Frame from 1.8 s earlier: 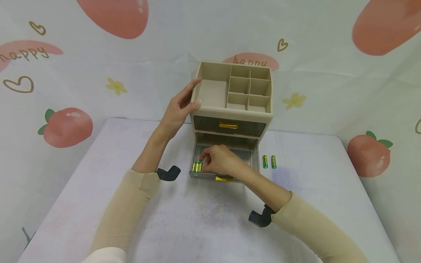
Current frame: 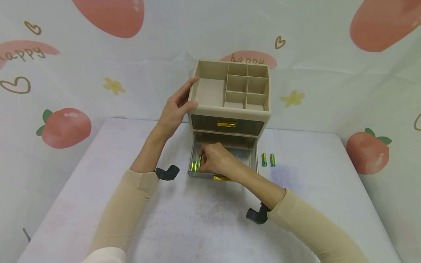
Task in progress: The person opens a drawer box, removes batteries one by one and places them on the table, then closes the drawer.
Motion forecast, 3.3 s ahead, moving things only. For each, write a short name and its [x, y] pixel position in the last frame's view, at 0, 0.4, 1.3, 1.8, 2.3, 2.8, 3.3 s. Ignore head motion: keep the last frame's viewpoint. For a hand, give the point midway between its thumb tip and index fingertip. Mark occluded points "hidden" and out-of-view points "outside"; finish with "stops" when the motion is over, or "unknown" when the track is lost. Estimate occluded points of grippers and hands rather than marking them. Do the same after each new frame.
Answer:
green and gold battery: [199, 162] [201, 158] [207, 153] [213, 154] [224, 152] [237, 154] [249, 152]
right hand: [196, 166] [198, 160] [204, 156] [210, 157] [222, 156] [235, 158] [247, 156]

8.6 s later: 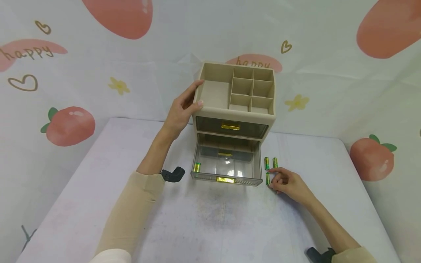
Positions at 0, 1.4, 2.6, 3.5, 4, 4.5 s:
right hand: [269, 180] [269, 167] [258, 159] [239, 158] [227, 160] [216, 159]

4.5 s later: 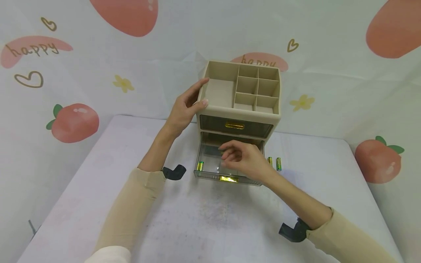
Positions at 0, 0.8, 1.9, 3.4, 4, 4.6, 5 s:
green and gold battery: [201, 166] [201, 166] [201, 166] [201, 162] [202, 162] [208, 158] [215, 154]
right hand: [220, 159] [206, 163] [202, 166] [199, 166] [200, 165] [205, 162] [213, 159]

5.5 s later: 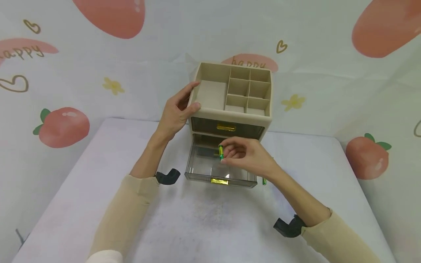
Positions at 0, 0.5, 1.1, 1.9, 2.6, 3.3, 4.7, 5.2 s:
green and gold battery: [221, 153] [237, 152] [257, 153] [273, 158] [280, 165] [278, 168] [272, 178] [271, 179]
right hand: [220, 156] [236, 157] [257, 156] [274, 161] [279, 166] [278, 171] [273, 181] [272, 181]

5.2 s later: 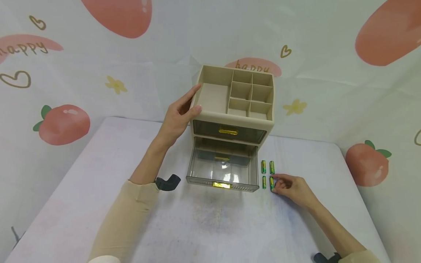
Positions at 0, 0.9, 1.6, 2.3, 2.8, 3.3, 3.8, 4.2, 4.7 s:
right hand: [272, 186] [273, 184] [275, 184] [266, 195] [254, 204] [238, 210] [228, 204] [220, 199] [216, 194]

